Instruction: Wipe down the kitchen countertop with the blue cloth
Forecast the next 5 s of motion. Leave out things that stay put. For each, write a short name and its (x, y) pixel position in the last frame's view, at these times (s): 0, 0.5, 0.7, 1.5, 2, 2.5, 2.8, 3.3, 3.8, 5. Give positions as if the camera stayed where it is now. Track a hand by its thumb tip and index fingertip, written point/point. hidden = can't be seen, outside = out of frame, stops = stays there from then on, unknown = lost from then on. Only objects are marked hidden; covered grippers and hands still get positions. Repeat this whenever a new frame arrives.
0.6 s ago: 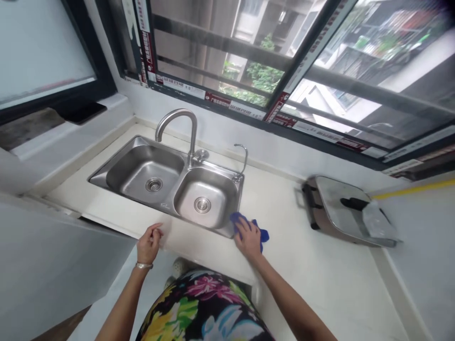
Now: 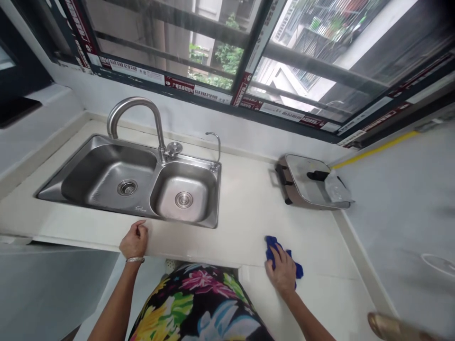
blue cleaning cloth: (282, 257) (246, 225) (234, 226) (259, 267) (230, 234) (229, 212) (232, 193) (234, 167) (258, 165) (278, 197)
right hand: (270, 261)/(270, 245) (235, 229)/(235, 216) (223, 231)/(220, 218) (253, 279)/(245, 263) (225, 245)/(217, 235) (225, 222)/(218, 214) (226, 201)/(220, 193) (227, 171)/(224, 164) (249, 166)/(247, 160) (267, 191)/(273, 187)

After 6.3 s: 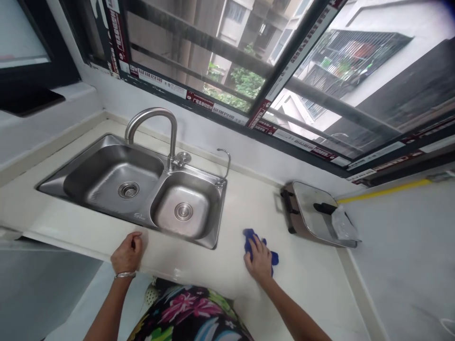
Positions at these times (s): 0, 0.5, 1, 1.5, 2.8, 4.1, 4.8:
blue cleaning cloth: (259, 249) (273, 217) (278, 199) (248, 183) (255, 187) hidden (237, 182)
right hand: (250, 253)/(249, 239) (264, 215)/(268, 209) (267, 193)/(272, 191) (238, 180)/(241, 175) (247, 186)/(248, 180) unknown

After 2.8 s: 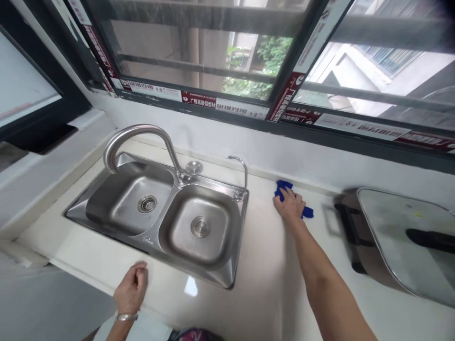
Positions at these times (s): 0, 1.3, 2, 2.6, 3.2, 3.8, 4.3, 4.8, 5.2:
blue cleaning cloth: (291, 199) hidden (263, 193) (255, 226) (254, 243) (259, 204) (254, 213) (253, 258) (244, 295)

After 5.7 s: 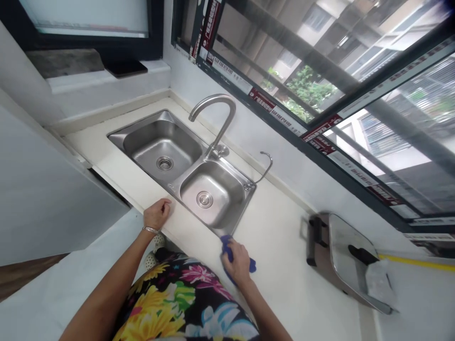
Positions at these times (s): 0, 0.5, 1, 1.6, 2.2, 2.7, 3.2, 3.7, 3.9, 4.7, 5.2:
blue cleaning cloth: (235, 259) (210, 239) (197, 234) (180, 215) (184, 215) (188, 215) (271, 233) (265, 241) (261, 241) (253, 236) (263, 195)
left hand: (166, 204)/(169, 202) (165, 207)/(169, 204) (141, 192)/(147, 189) (143, 188)/(147, 187) (142, 188)/(145, 187) (141, 187)/(144, 185) (140, 185)/(143, 183) (142, 183)/(144, 180) (142, 182)/(143, 181) (142, 182)/(142, 181) (140, 182)/(139, 182)
right hand: (228, 253)/(226, 248) (201, 225)/(202, 221) (192, 234)/(195, 217) (173, 205)/(174, 198) unknown

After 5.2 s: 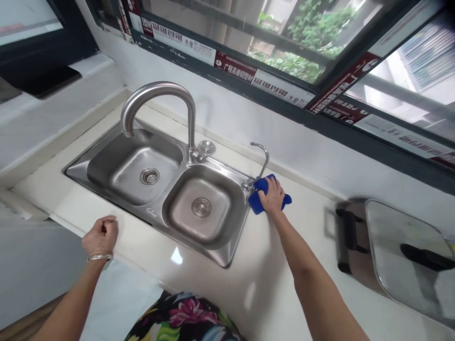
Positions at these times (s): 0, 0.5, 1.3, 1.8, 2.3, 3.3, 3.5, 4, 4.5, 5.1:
blue cleaning cloth: (267, 194) (270, 193) (284, 233) (263, 179) (261, 204) (257, 275) (255, 314) (254, 313) (242, 270) (269, 202)
right hand: (261, 191)/(266, 179) (261, 190)/(265, 177) (276, 234)/(283, 216) (258, 178)/(260, 166) unknown

